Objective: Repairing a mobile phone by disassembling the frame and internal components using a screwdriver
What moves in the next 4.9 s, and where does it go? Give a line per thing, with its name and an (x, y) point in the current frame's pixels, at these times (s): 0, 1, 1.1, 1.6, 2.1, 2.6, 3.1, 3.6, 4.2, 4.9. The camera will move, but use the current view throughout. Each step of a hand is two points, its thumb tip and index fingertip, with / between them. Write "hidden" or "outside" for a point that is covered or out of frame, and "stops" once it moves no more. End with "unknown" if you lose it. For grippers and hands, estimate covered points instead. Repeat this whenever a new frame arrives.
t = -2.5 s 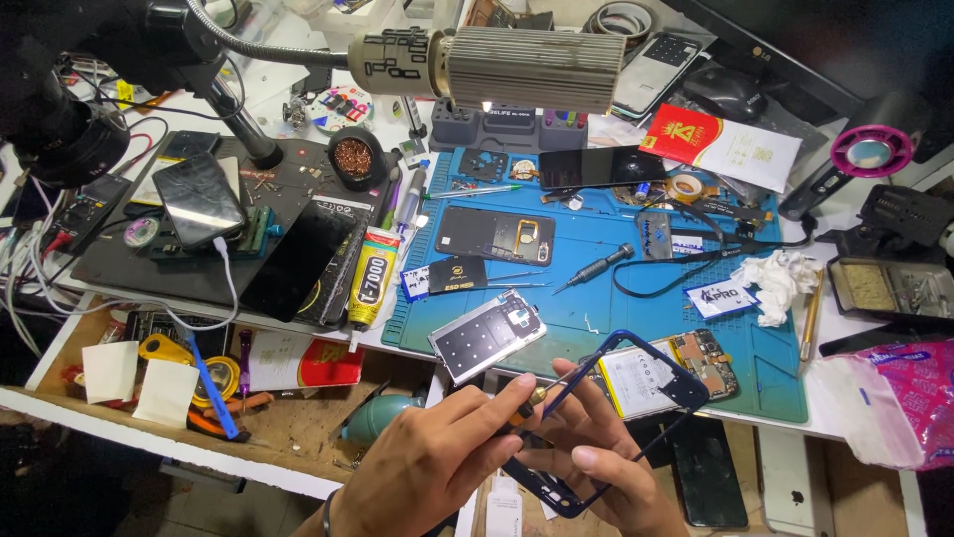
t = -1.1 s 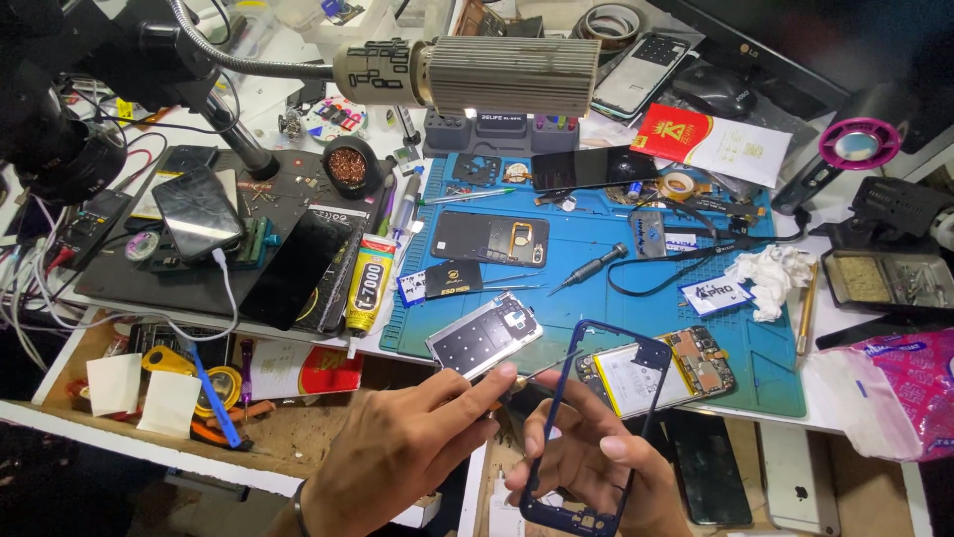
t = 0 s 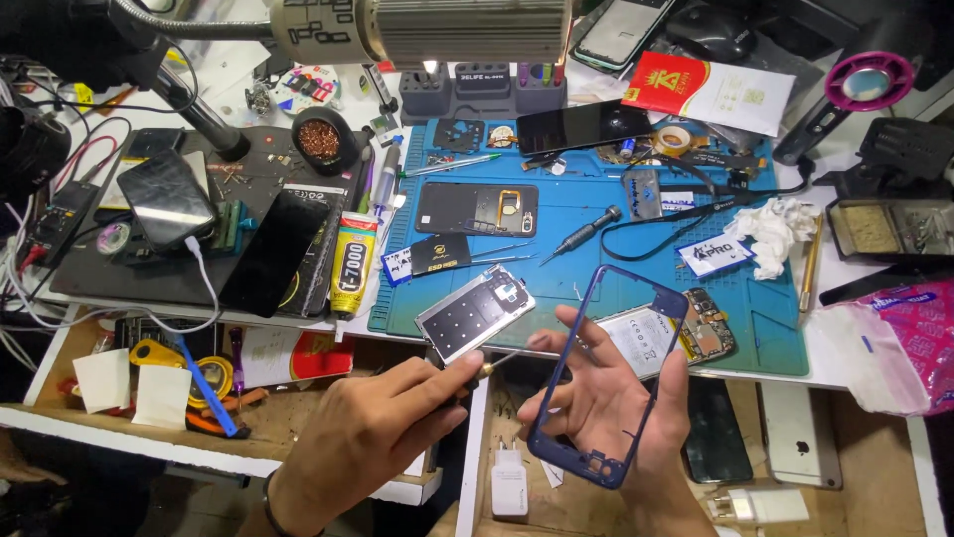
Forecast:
blue phone frame: (610, 376) (635, 365) (635, 363) (634, 352) (648, 341) (657, 348) (673, 348) (746, 342) (801, 317) (839, 333)
orange rotary tool: (432, 403) (436, 403) (436, 406) (433, 405) (460, 417) (392, 448) (327, 455) (335, 442) (294, 407) (288, 434)
left hand: (461, 412)/(478, 357) (461, 409)/(474, 353) (461, 413)/(474, 357) (459, 409)/(480, 365) (486, 431)/(507, 393) (382, 429)/(386, 333) (286, 456)/(354, 385) (345, 511)/(352, 399) (351, 433)/(370, 364) (286, 461)/(287, 410)
right hand: (680, 352)/(559, 312) (633, 383)/(612, 283) (618, 391)/(618, 282) (596, 369)/(638, 276) (620, 344)/(659, 271) (712, 346)/(653, 273) (752, 367)/(668, 270) (841, 380)/(760, 262) (899, 329)/(789, 237) (944, 376)/(832, 252)

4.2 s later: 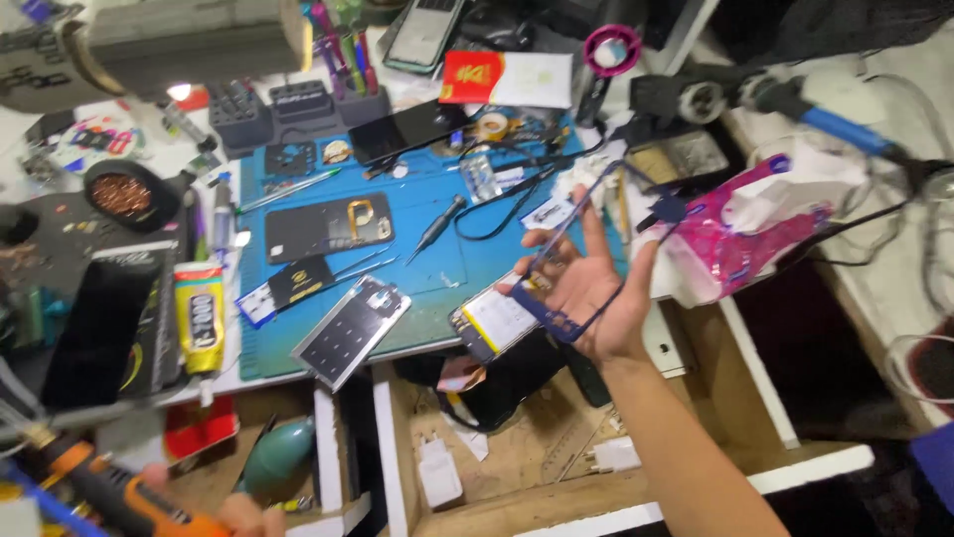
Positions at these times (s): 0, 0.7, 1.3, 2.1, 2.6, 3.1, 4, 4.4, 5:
blue phone frame: (599, 251) (622, 256) (611, 261) (527, 320) (536, 332) (522, 344) (508, 277) (518, 316) (526, 323)
orange rotary tool: (119, 492) (158, 526) (168, 492) (194, 508) stops
left hand: (215, 496)/(229, 417) outside/(157, 503) (172, 512)/(179, 465) (508, 401)/(447, 289) (435, 347)/(516, 282) (412, 367)/(480, 288) (490, 341)/(452, 263) (506, 373)/(463, 291) (518, 384)/(470, 299)
right hand: (657, 241)/(577, 189) (682, 266)/(605, 193) (674, 266)/(592, 198) (576, 351)/(531, 253) (696, 240)/(586, 211) (550, 390)/(455, 317) (669, 297)/(670, 210) (681, 287)/(687, 221) (683, 287)/(686, 218)

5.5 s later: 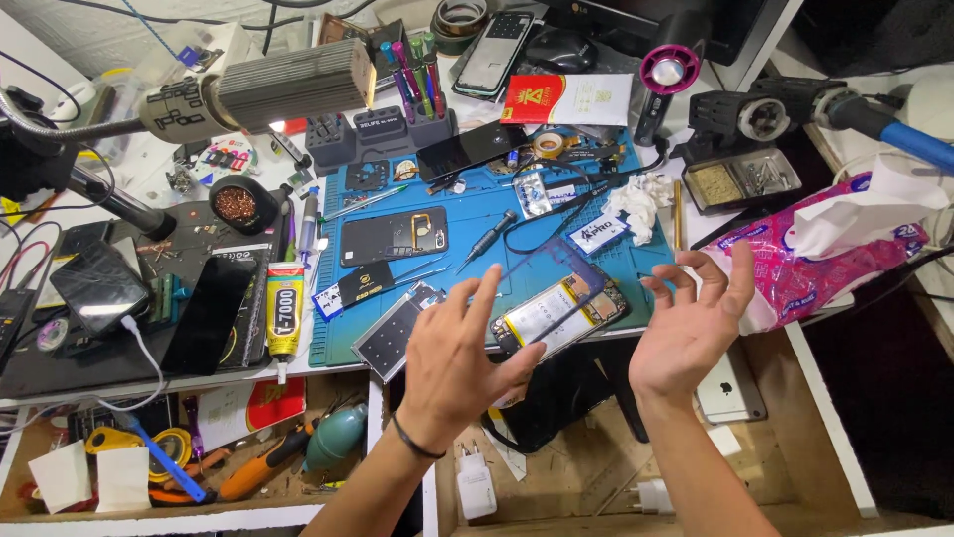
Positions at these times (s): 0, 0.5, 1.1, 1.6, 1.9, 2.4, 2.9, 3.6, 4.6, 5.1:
blue phone frame: (537, 295) (573, 310) (571, 309) (572, 306) (549, 298) (514, 349) (512, 359) (506, 372) (493, 412) (490, 424)
opened phone body with exposed battery: (556, 315) (556, 315) (572, 311) (574, 308) (548, 302) (498, 354) (490, 361) (484, 372) (477, 410) (466, 423)
left hand: (540, 344)/(496, 266) (572, 348)/(553, 286) (568, 357)/(556, 261) (575, 352)/(561, 259) (549, 351)/(519, 243) (516, 401)/(455, 307) (521, 424)/(430, 343) (499, 417)/(395, 351) (444, 414)/(421, 331) (440, 425)/(444, 337)
right hand: (730, 293)/(741, 246) (735, 296)/(750, 249) (734, 296)/(748, 247) (733, 289)/(741, 244) (696, 289)/(704, 248) (538, 369)/(491, 346) (523, 388)/(502, 350) (536, 374)/(489, 366) (529, 381)/(484, 390) (524, 384)/(476, 388)

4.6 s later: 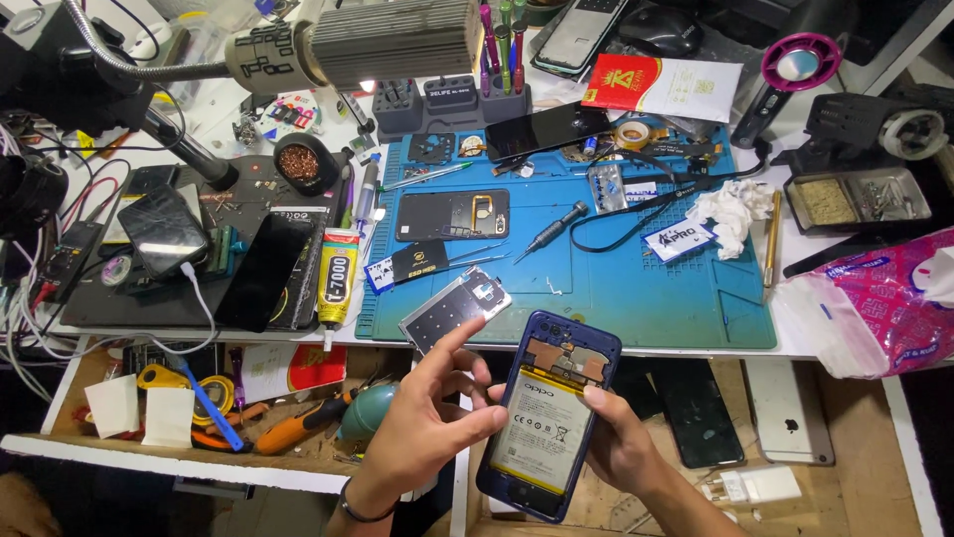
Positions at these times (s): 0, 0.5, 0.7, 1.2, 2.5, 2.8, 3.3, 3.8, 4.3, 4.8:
blue phone frame: (549, 416) (545, 429) (540, 432) (541, 435) (554, 437) (560, 434) (575, 404) (589, 391) (615, 378) (636, 364)
opened phone body with exposed battery: (547, 419) (544, 432) (539, 435) (540, 438) (552, 440) (558, 437) (572, 408) (586, 394) (613, 381) (632, 367)
left hand: (501, 412)/(483, 319) (500, 426)/(508, 330) (490, 358)/(510, 321) (499, 342)/(515, 333) (501, 362)/(518, 346) (504, 357)/(519, 339) (532, 379)/(536, 344) (542, 369)/(558, 356) (551, 384)/(565, 385) (549, 399)/(562, 389)
right hand: (589, 388)/(535, 388) (583, 391)/(528, 386) (571, 394)/(506, 375) (578, 388)/(513, 377) (606, 362)/(502, 388) (594, 376)/(508, 393) (574, 381)/(547, 357) (591, 367)/(573, 331) (634, 355)/(609, 339) (656, 342)/(610, 341)

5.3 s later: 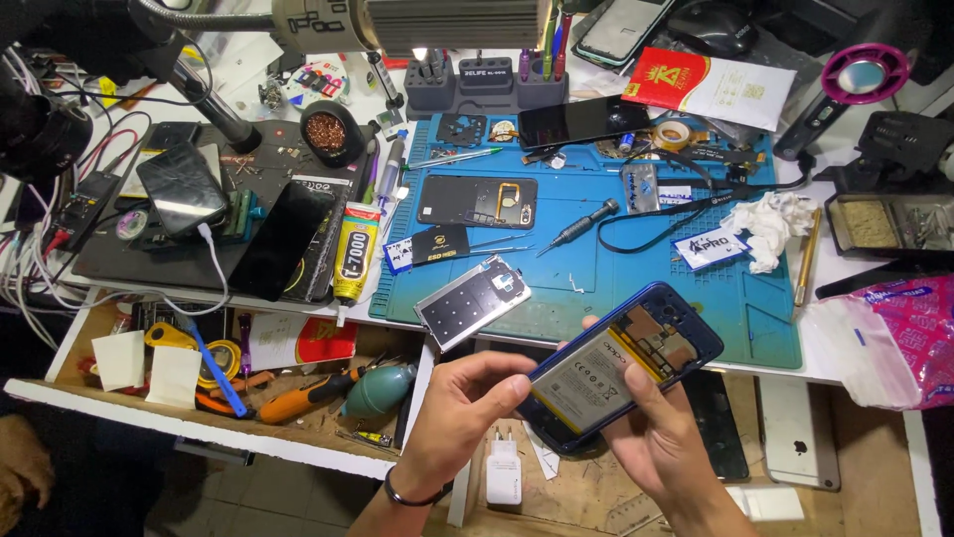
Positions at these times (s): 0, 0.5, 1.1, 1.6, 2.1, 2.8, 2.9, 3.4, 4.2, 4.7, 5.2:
blue phone frame: (617, 367) (601, 385) (600, 387) (590, 393) (596, 389) (600, 391) (600, 390) (591, 392) (562, 422) (555, 451) (538, 469)
opened phone body with exposed battery: (613, 370) (598, 388) (597, 390) (587, 396) (593, 392) (597, 394) (597, 393) (588, 395) (560, 425) (553, 455) (536, 473)
left hand: (527, 383)/(538, 368) (560, 380)/(571, 342) (555, 367)/(566, 338) (552, 373)/(550, 348) (558, 372)/(564, 349) (559, 374)/(562, 357) (557, 374)/(562, 354) (551, 370)/(560, 355) (528, 382)/(525, 350) (516, 371)/(525, 353) (499, 400)/(508, 393)
right hand: (628, 367)/(617, 314) (622, 384)/(608, 336) (615, 390)/(602, 343) (600, 389)/(570, 334) (603, 387)/(580, 332) (603, 390)/(581, 329) (605, 390)/(583, 328) (600, 390)/(570, 332) (574, 412)/(545, 376) (561, 435)/(531, 407) (546, 470)/(531, 432)

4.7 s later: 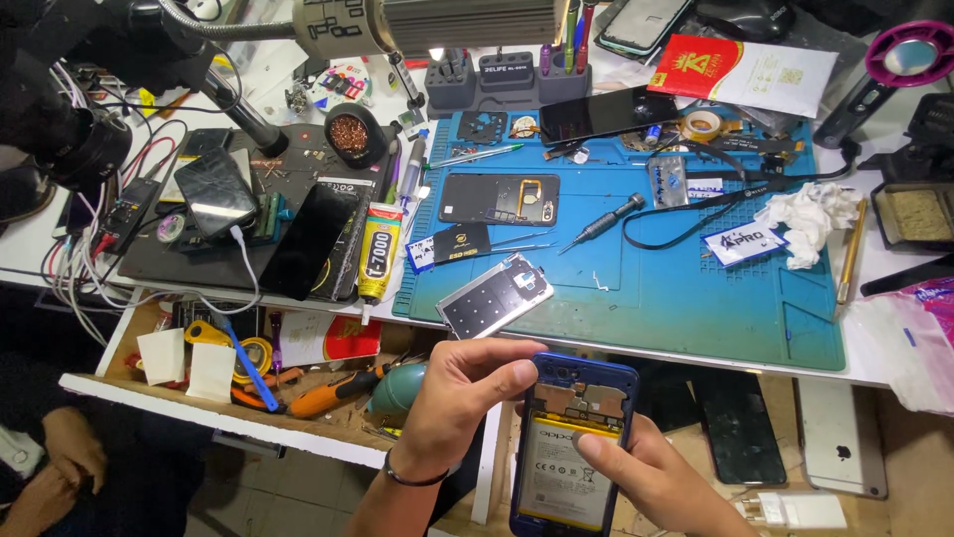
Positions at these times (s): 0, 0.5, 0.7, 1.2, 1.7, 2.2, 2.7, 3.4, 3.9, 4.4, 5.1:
blue phone frame: (575, 449) (558, 467) (550, 477) (548, 479) (557, 474) (559, 470) (591, 432) (606, 406) (585, 430) (564, 483) (591, 443)
opened phone body with exposed battery: (574, 453) (557, 471) (547, 482) (541, 486) (547, 480) (559, 474) (590, 435) (603, 409) (581, 434) (557, 487) (580, 446)
left hand: (534, 369)/(544, 350) (517, 397)/(527, 391) (527, 419)/(541, 394) (557, 458)/(578, 438) (574, 442)/(586, 436) (544, 400)/(562, 373) (558, 339)/(567, 348) (572, 353)/(582, 304) (551, 356)/(564, 362) (508, 463)/(540, 412) (546, 406)/(555, 404)
right hand: (582, 433)/(551, 404) (567, 468)/(552, 429) (555, 478)/(536, 450) (543, 494)/(528, 484) (544, 479)/(546, 481) (564, 463)/(539, 429) (602, 418)/(580, 388) (619, 395)/(598, 362) (596, 434)/(589, 395) (565, 496)/(548, 431) (580, 463)/(564, 406)

